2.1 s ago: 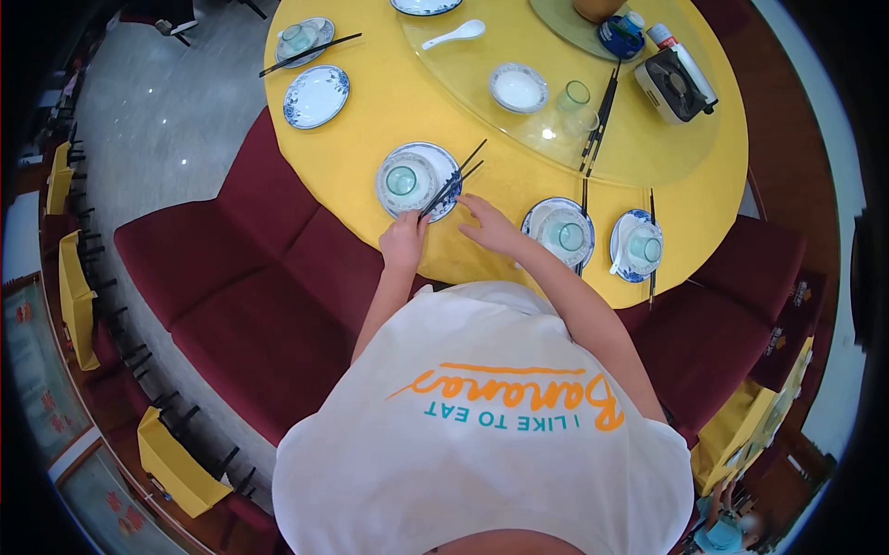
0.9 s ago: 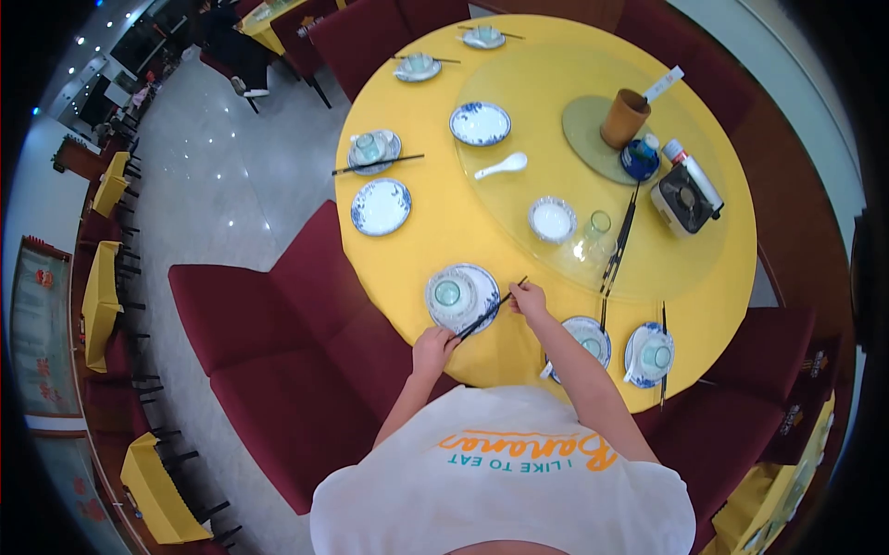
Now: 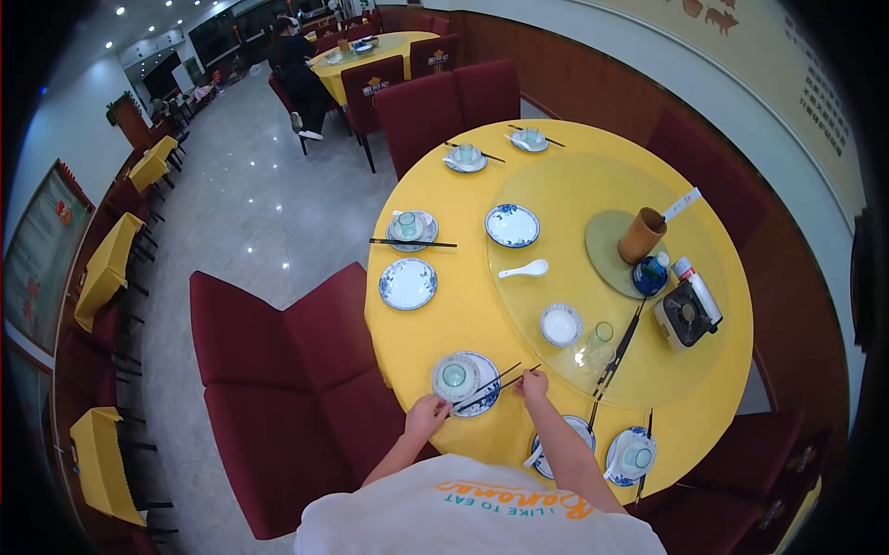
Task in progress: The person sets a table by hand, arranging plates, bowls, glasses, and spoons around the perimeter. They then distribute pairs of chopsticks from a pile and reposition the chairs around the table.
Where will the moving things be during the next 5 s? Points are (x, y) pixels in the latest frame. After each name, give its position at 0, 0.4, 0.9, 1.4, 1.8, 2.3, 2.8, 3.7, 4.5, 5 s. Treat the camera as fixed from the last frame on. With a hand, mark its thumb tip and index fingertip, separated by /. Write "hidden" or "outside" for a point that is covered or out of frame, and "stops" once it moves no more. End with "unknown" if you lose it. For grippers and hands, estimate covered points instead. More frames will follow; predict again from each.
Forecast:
white ceramic spoon: (528, 269) (528, 269) (528, 269) (528, 269) (528, 269) (528, 269) (531, 270) (451, 357) (441, 370) (441, 370)
left hand: (449, 407)/(441, 406) (462, 394)/(440, 363) (472, 401)/(451, 366) (474, 404)/(454, 368) (484, 378)/(470, 345) (517, 293)/(511, 270) (519, 286)/(513, 282) (431, 369)/(429, 367) (415, 329)/(412, 331) (402, 296)/(408, 306)
right hand: (525, 369)/(526, 373) (510, 374)/(511, 377) (509, 375)/(508, 379) (509, 376)/(508, 381) (528, 404)/(523, 407) (536, 432)/(531, 432) (537, 429)/(534, 429) (512, 435)/(510, 433) (517, 436)/(516, 434) (520, 432)/(520, 431)

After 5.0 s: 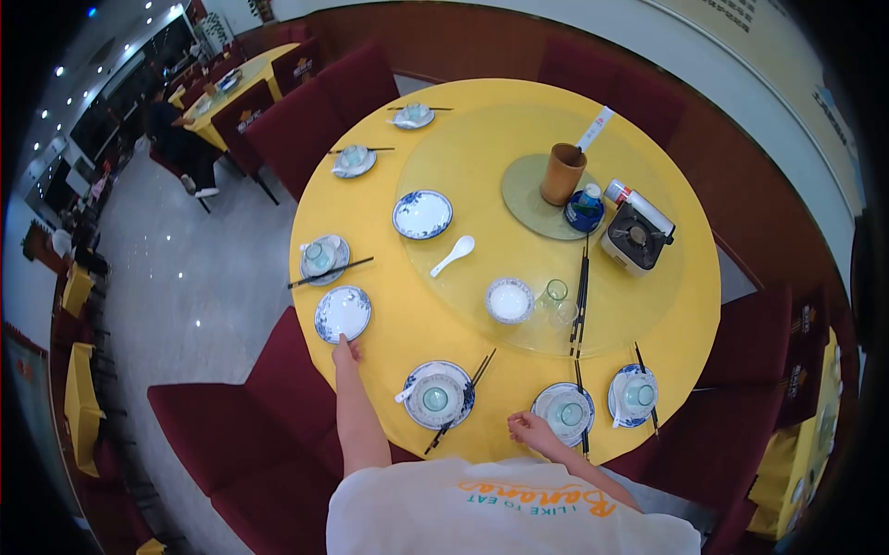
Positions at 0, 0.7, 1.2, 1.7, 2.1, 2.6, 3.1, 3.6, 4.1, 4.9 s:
blue-and-white floral plate: (343, 315) (393, 257) (433, 218) (448, 218) (452, 218) (644, 296) stops
round glass turntable: (539, 222) (539, 222) (539, 222) (539, 222) (539, 222) (539, 222) (540, 230) (550, 232) (556, 237) (572, 240)
left hand: (340, 332)/(350, 338) (384, 276)/(388, 286) (416, 238)/(419, 247) (420, 236)/(424, 246) (428, 235)/(431, 255) (442, 284)/(430, 275) (461, 295)/(444, 280) (499, 334)/(487, 310) (530, 358)/(534, 335) (480, 331)/(467, 313)
right hand: (511, 425)/(511, 422) (506, 420)/(505, 418) (517, 397)/(514, 394) (550, 375)/(544, 371) (566, 379)/(560, 374) (608, 348)/(616, 338) (598, 340)/(615, 326) (636, 327)/(649, 315) (657, 386)/(667, 376) (662, 415)/(671, 405)

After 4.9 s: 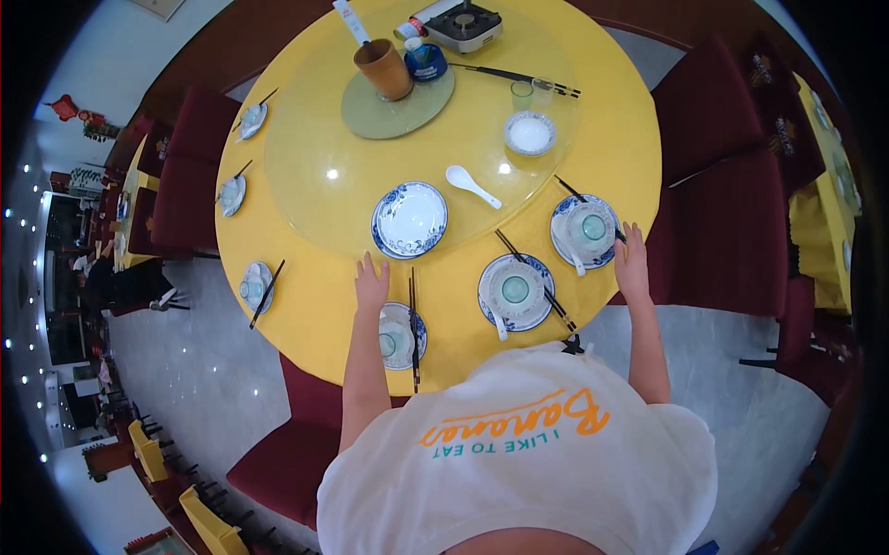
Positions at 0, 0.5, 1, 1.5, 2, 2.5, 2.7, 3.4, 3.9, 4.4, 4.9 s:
left hand: (383, 263)/(367, 255) (413, 265)/(401, 261) (454, 261)/(440, 254) (468, 252)/(465, 233) (451, 384)/(438, 368) (417, 415)/(395, 402) (443, 411)/(417, 392) (765, 337)/(777, 322) (795, 247)/(796, 237) (790, 201)/(791, 193) (783, 151)/(781, 153)
right hand: (621, 242)/(628, 225) (643, 274)/(652, 259) (650, 387)/(649, 387) (619, 397)/(614, 396) (620, 381)/(618, 382) (628, 361)/(628, 360) (610, 389)/(611, 386) (693, 458)/(683, 452) (782, 353)/(774, 353) (793, 212)/(787, 217) (777, 139)/(774, 145)

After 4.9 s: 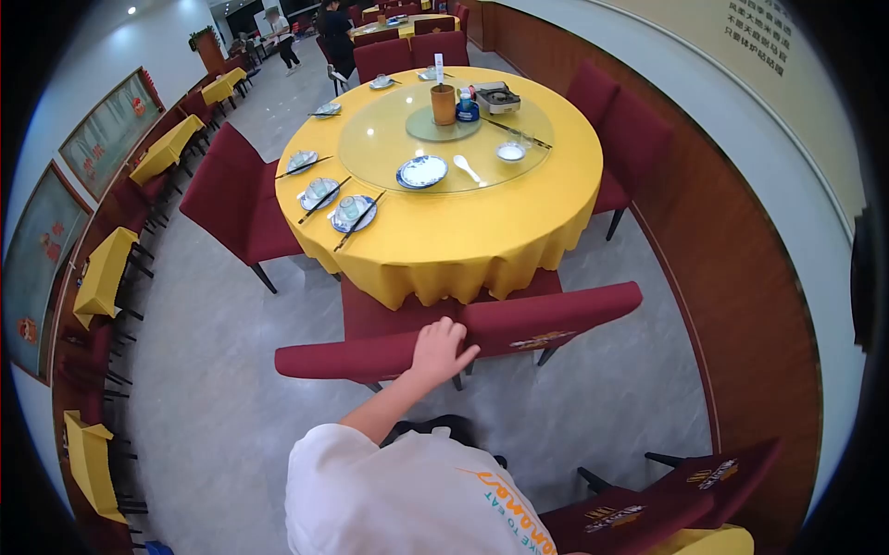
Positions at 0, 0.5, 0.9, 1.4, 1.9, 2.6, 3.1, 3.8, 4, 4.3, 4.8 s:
blue-and-white floral plate: (421, 172) (421, 172) (421, 172) (421, 172) (421, 172) (421, 172) (421, 172) (421, 172) (421, 172) (483, 186) (503, 174)
left hand: (474, 348)/(461, 335) (478, 320)/(471, 321) (444, 306)/(442, 314) (553, 290)/(540, 302) (582, 275)/(578, 276) (560, 229)/(559, 240) (549, 191)/(542, 200) (552, 196)/(544, 209) (527, 180)/(520, 191) (505, 170)/(506, 183) (520, 167)/(527, 180)
right hand: (575, 454)/(567, 455) (646, 363)/(639, 368) (670, 295)/(665, 302) (660, 235)/(659, 242) (592, 152)/(589, 156) (541, 150)/(540, 157) (542, 147)/(541, 151) (556, 127)/(552, 133) (585, 131)/(583, 139) (621, 154)/(621, 160) (605, 157)/(604, 162)

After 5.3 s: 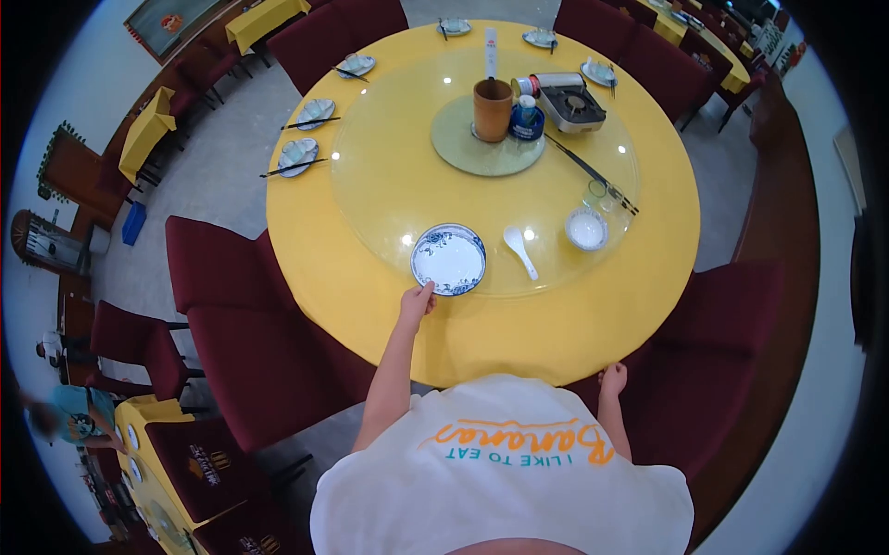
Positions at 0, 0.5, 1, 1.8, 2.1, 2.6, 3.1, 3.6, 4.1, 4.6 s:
blue-and-white floral plate: (449, 259) (458, 330) (453, 353) (475, 335) stops
white ceramic spoon: (520, 250) (520, 250) (519, 255) (529, 259) (528, 284) (489, 325) stops
small white bowl: (586, 230) (586, 230) (586, 230) (586, 230) (586, 230) (586, 230) (586, 230) (589, 226) (592, 236) (595, 246)
small white bowl: hidden hidden hidden hidden hidden hidden hidden (587, 230) (590, 240) (593, 250)
left hand: (431, 283)/(433, 299) (430, 344)/(432, 357) (430, 365)/(435, 375) (452, 348)/(449, 365) (443, 330)/(432, 342) (439, 279)/(437, 293) (440, 298)/(440, 308) (449, 352)/(450, 364) stops
right hand: (612, 362)/(610, 363) (556, 292)/(561, 287) (526, 277)/(537, 279) (533, 278)/(541, 281) (534, 316)/(540, 314) (502, 353)/(510, 348) (500, 350)/(509, 339) (591, 237)/(589, 257) (594, 250)/(594, 264) (600, 262)/(598, 272)

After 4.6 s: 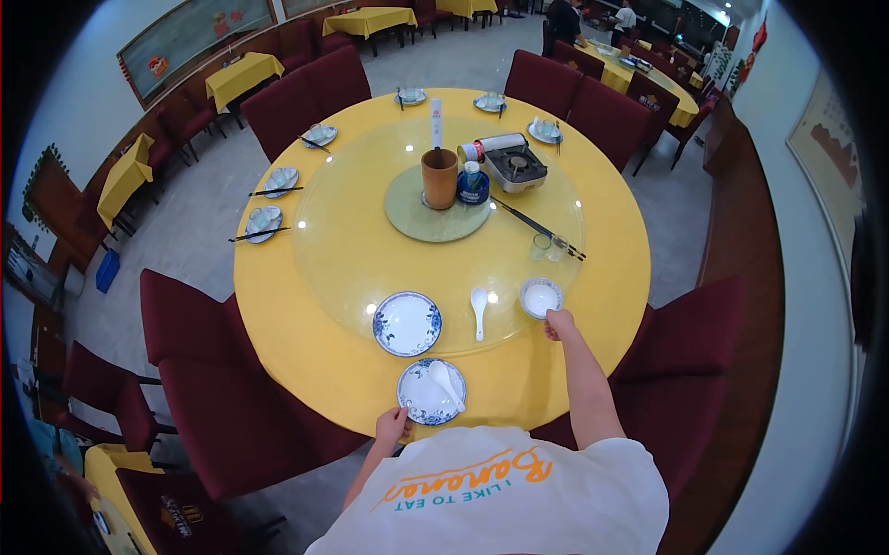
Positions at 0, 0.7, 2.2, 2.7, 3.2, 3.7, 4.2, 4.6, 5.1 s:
small white bowl: (540, 298) (495, 320) (427, 398) stops
left hand: (406, 408)/(408, 419) (406, 409)/(406, 421) (358, 407)/(365, 412) (361, 404)/(367, 411) (363, 404)/(368, 413) (291, 334)/(298, 348) (281, 317)/(283, 333) (280, 319)/(283, 333) (275, 322)/(281, 333)
right hand: (548, 313)/(548, 322) (506, 329)/(506, 346) (459, 417)/(459, 432) (449, 408)/(442, 420) (439, 405)/(431, 420) (450, 397)/(439, 393) (435, 426)/(434, 420) (425, 414)/(430, 416) (413, 420)/(429, 419)

